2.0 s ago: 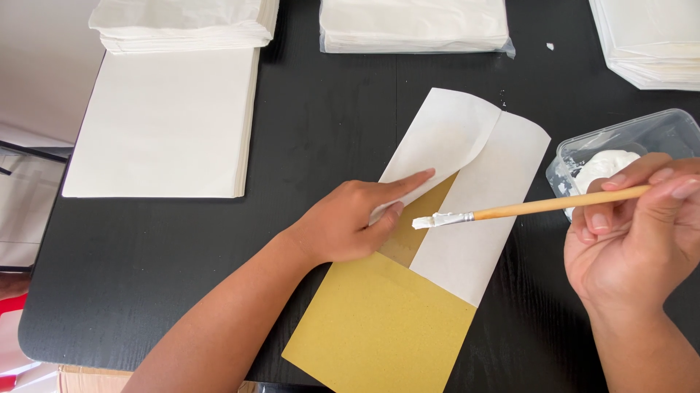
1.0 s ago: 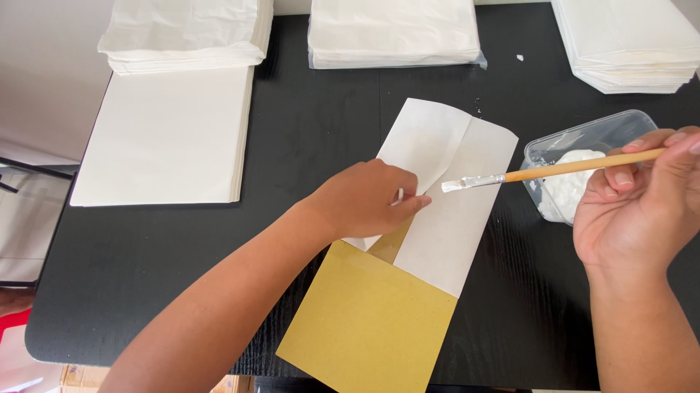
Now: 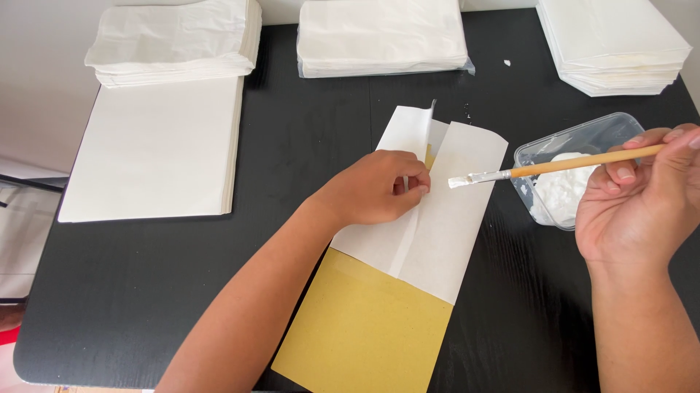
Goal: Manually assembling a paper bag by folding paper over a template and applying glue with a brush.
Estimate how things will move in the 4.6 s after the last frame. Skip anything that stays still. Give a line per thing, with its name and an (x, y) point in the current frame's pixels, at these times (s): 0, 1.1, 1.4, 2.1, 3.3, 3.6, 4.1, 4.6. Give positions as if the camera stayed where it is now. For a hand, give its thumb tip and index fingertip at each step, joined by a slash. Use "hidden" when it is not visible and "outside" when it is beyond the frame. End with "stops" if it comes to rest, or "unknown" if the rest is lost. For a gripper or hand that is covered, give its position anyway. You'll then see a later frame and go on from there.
wooden-handled glue brush: (580, 163) (566, 166) (563, 168) (522, 191) (488, 206) (485, 211) (477, 214) (473, 218)
left hand: (419, 189)/(422, 198) (411, 182)/(417, 186) (399, 162)/(419, 179) (409, 175)/(422, 169) (410, 180)/(423, 141) (412, 182)/(428, 144) stops
right hand: (698, 130)/(664, 150) (666, 133)/(648, 149) (661, 130)/(646, 149) (567, 158)/(561, 170) (533, 179)/(530, 189) (530, 184)/(527, 191) (508, 200)/(507, 197) (498, 213)/(503, 204)

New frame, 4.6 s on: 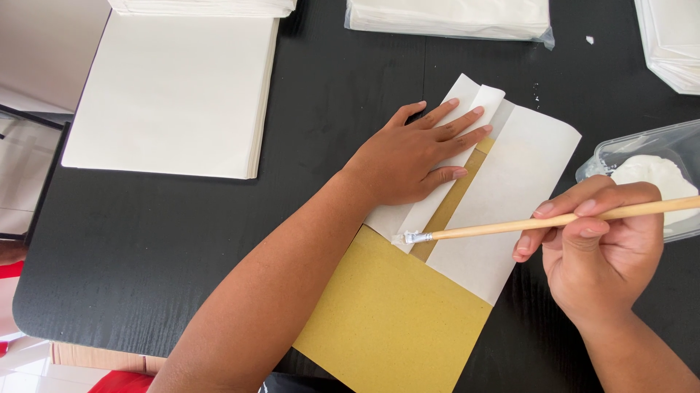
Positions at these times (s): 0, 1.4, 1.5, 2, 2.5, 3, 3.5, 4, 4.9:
wooden-handled glue brush: (549, 222) (559, 221) (562, 218) (564, 215) (567, 217) (559, 207) (560, 207) (560, 202) (568, 196)
left hand: (464, 170)/(489, 129) (462, 179)/(478, 153) (460, 179)/(478, 153) (461, 179)/(475, 155) (460, 180)/(472, 158) stops
right hand: (591, 221)/(589, 209) (654, 208)/(639, 201) (656, 204)/(641, 198) (657, 205)/(642, 197) (674, 206)/(656, 196) (621, 189)/(623, 178) (633, 193)/(636, 170) (625, 188)/(633, 166) (655, 187)/(656, 162)

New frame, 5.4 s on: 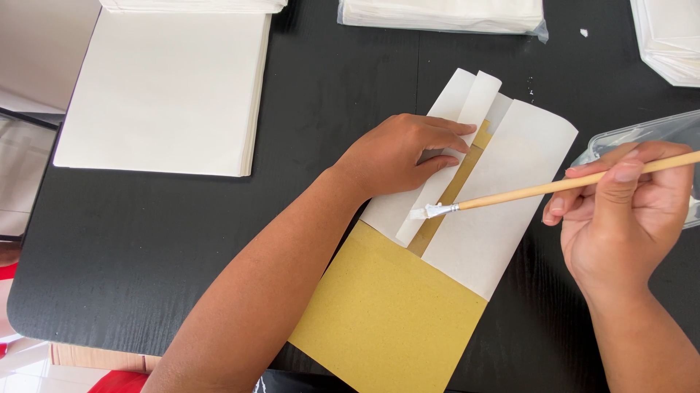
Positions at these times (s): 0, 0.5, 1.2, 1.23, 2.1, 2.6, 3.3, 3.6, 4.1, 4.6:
wooden-handled glue brush: (559, 186) (564, 179) (564, 183) (563, 183) (566, 183) (588, 183) (581, 188) (584, 189) (573, 184) (578, 182)
left hand: (452, 160)/(464, 156) (452, 161)/(464, 157) (451, 160)/(465, 156) (451, 160)/(465, 157) (452, 160)/(465, 153) (461, 158)/(474, 118) (460, 167)/(472, 163) stops
right hand: (630, 154)/(627, 162) (630, 152)/(636, 159) (637, 158)/(641, 166) (631, 158)/(637, 165) (650, 160)/(640, 166) (699, 165)/(644, 179) (695, 164)/(640, 177) (696, 167)/(643, 181) (661, 161)/(652, 164) (669, 156)/(651, 165)

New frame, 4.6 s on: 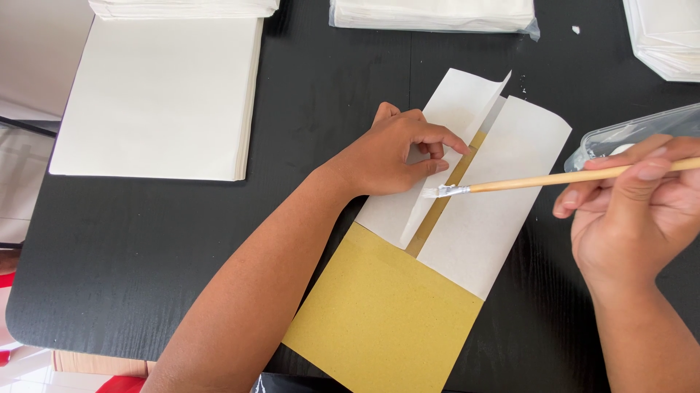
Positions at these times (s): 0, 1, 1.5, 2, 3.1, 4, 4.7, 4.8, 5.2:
wooden-handled glue brush: (570, 178) (571, 173) hidden hidden outside outside (625, 176) (619, 177) (604, 169)
left hand: (445, 163)/(468, 159) (437, 156)/(471, 116) (434, 157)/(467, 115) (439, 152)/(476, 119) (444, 153)/(472, 118) (444, 151)/(474, 119) (443, 154)/(478, 114) stops

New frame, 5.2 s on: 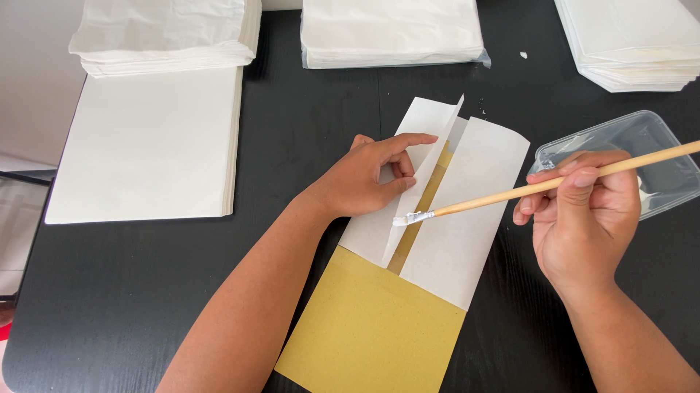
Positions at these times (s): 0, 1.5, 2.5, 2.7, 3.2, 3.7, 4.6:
wooden-handled glue brush: (547, 186) (559, 188) (435, 294) (448, 296) (444, 279) (327, 134) (302, 147)
folded white paper sheet: (436, 201) (434, 194) (378, 197) (377, 204) (372, 209) (363, 208) (362, 208)
yellow cardboard template: (386, 296) (386, 296) (409, 311) (424, 315) (422, 315) (392, 319) (392, 319)
left hand: (410, 181)/(435, 142) (382, 154)/(403, 114) (286, 177)/(314, 167) (278, 195)/(310, 185) (278, 216)/(296, 203) (282, 210)/(289, 202) (282, 201)/(285, 191)
right hand: (584, 164)/(570, 174) (630, 156)/(595, 171) (437, 234)/(419, 261) (445, 238)/(430, 264) (448, 209)/(426, 235) (338, 46)/(348, 68) (292, 133)/(308, 126)

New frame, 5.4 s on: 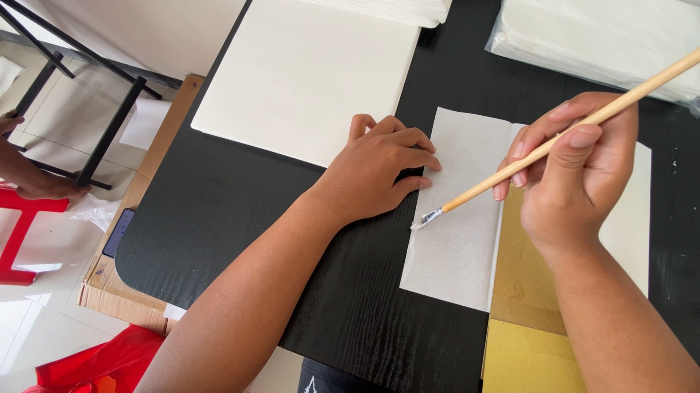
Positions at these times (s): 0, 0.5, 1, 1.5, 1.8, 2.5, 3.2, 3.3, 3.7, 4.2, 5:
left hand: (429, 180)/(436, 173) (427, 177)/(436, 172) (424, 175)/(437, 171) (420, 172)/(435, 165) (419, 170)/(434, 158) (416, 167)/(434, 154) stops
right hand: (584, 125)/(559, 120) (581, 124)/(557, 120) (585, 120)/(560, 114) (589, 116)/(565, 112) (597, 112)/(570, 110) (598, 113)/(573, 109) (594, 116)/(568, 112) (594, 116)/(568, 112) (597, 116)/(573, 110) (597, 113)/(577, 110) (594, 116)/(580, 108)

